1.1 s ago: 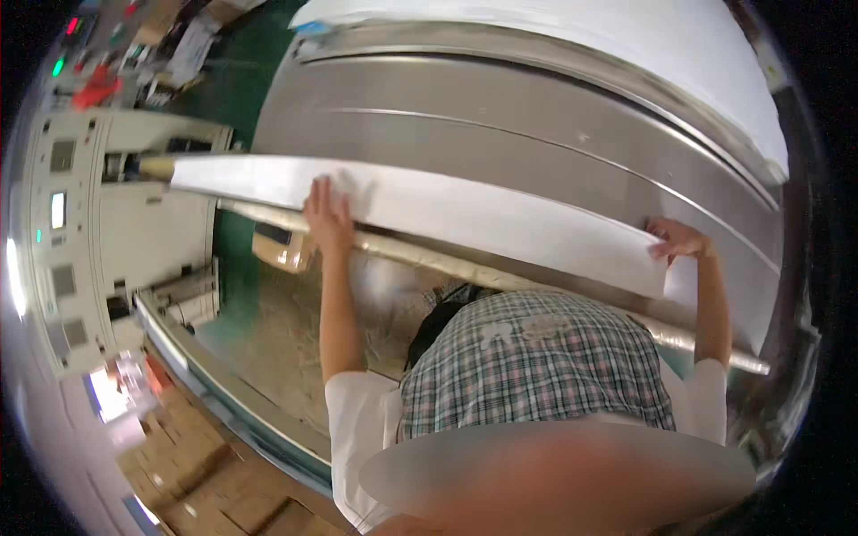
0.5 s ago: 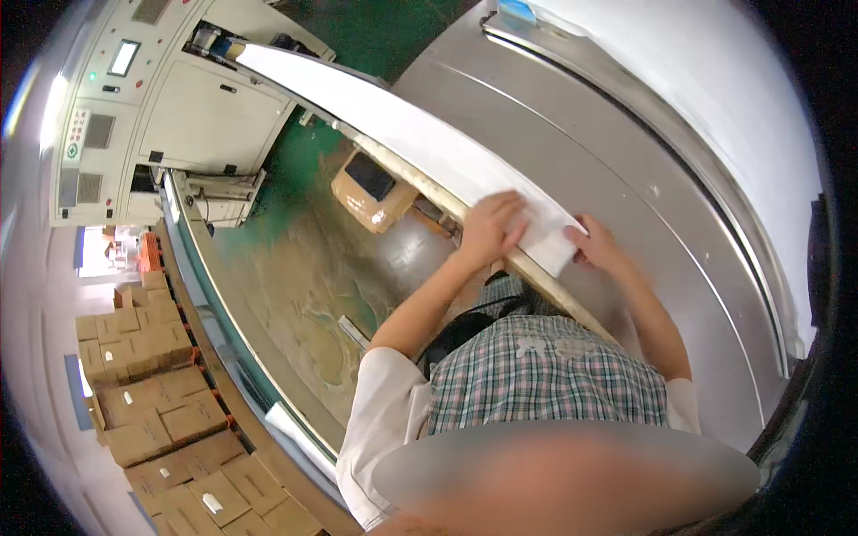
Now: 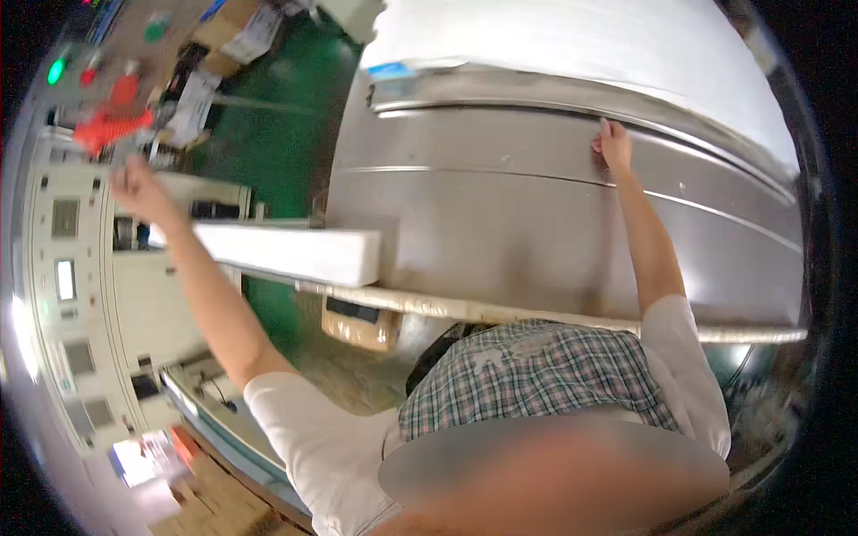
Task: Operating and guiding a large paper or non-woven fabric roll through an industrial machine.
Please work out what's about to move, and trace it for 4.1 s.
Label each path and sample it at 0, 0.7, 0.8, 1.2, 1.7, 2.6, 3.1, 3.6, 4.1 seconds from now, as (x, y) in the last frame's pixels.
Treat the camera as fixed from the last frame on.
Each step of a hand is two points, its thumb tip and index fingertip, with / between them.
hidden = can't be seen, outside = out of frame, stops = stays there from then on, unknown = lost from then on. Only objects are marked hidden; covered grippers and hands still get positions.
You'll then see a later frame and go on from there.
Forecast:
red air blow gun: (110, 129) (218, 118) (318, 96) (477, 86) (588, 129) (461, 165) (405, 173) (569, 264) (582, 255)
left hand: (136, 157)/(122, 166) (223, 104)/(218, 87) (333, 83)/(336, 83) (500, 70)/(492, 81) (612, 125)/(610, 128) (469, 177)/(465, 163) (417, 189)/(422, 177) (581, 302)/(581, 294) (575, 285)/(585, 272)
right hand: (602, 123)/(600, 129) (619, 117)/(615, 129) (621, 119)/(618, 130) (614, 119)/(613, 128) (613, 115)/(612, 126) (611, 120)/(609, 129) (607, 117)/(609, 128) (609, 137)/(626, 129) (609, 131)/(623, 122)

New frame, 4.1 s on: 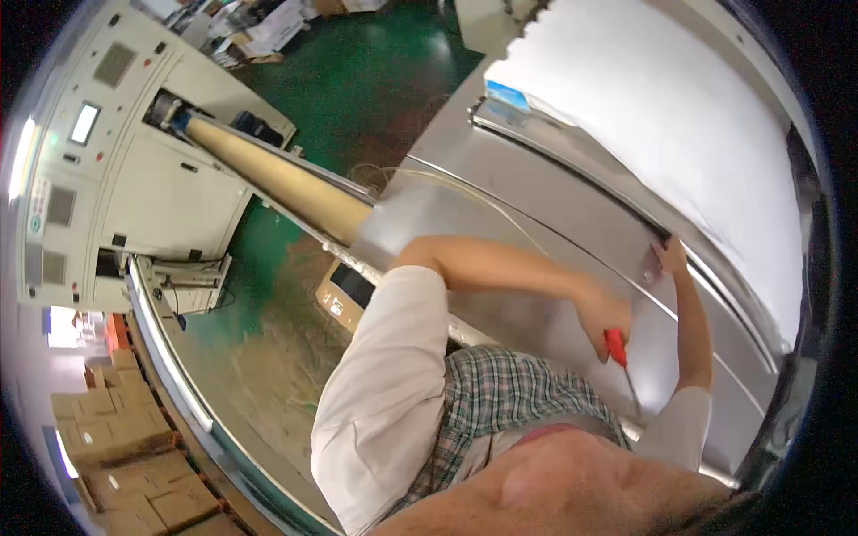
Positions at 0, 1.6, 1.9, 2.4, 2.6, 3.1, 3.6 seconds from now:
red air blow gun: (613, 342) outside stops
left hand: (592, 364)/(603, 356) (486, 77)/(482, 77) (492, 62)/(498, 65) (484, 76)/(490, 80) (489, 84)/(493, 87) (493, 77)/(497, 82) (519, 94)/(509, 93)
right hand: (655, 241)/(669, 239) (664, 258)/(667, 266) (666, 261)/(668, 268) (639, 220)/(639, 226) (559, 119)/(560, 109) (553, 115)/(550, 107) (596, 129)/(601, 133)

